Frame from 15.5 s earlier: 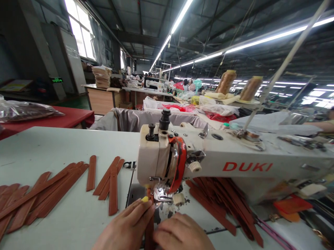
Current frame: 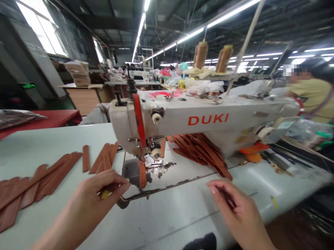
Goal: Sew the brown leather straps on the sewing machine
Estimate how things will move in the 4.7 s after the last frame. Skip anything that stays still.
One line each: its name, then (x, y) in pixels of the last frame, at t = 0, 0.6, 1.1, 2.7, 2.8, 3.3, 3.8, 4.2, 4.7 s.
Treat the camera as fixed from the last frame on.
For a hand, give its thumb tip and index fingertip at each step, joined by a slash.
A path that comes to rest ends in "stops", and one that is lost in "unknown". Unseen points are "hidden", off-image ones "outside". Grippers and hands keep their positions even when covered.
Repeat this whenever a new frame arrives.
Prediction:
pink thread snips: hidden hidden hidden (173, 194) (171, 187) (159, 161) (165, 160) (171, 164) (166, 160)
left hand: (129, 179)/(128, 185) (133, 157)/(136, 159) (131, 158)/(133, 160) (138, 190)/(146, 201) (133, 186)/(143, 198) (135, 164)/(136, 171) (134, 165)/(137, 171) (139, 161)/(139, 166) (136, 166)/(139, 171)
right hand: (213, 188)/(207, 187) (160, 158)/(159, 160) (160, 159)/(157, 159) (153, 197)/(157, 202) (149, 191)/(153, 197) (154, 161)/(151, 161) (154, 160)/(156, 161) (163, 171)/(162, 166) (154, 159)/(156, 161)

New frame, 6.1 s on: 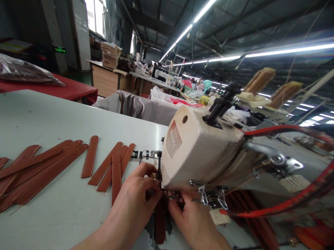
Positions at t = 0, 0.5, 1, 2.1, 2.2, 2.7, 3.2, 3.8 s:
pink thread snips: (176, 197) (199, 205) (201, 204) (193, 204) (193, 204) (192, 204) (183, 200) hidden
left hand: (155, 188)/(162, 199) (155, 191)/(161, 202) (155, 194)/(159, 212) (151, 194)/(152, 206) (151, 193)/(152, 206) (155, 191)/(155, 204) (155, 190)/(161, 200) (157, 187)/(159, 195)
right hand: (172, 196)/(171, 192) (188, 204)/(181, 197) (186, 202)/(185, 203) (179, 196)/(177, 200) (179, 197)/(177, 198) (178, 196)/(174, 194) (171, 193)/(169, 192) (177, 238)/(177, 233)

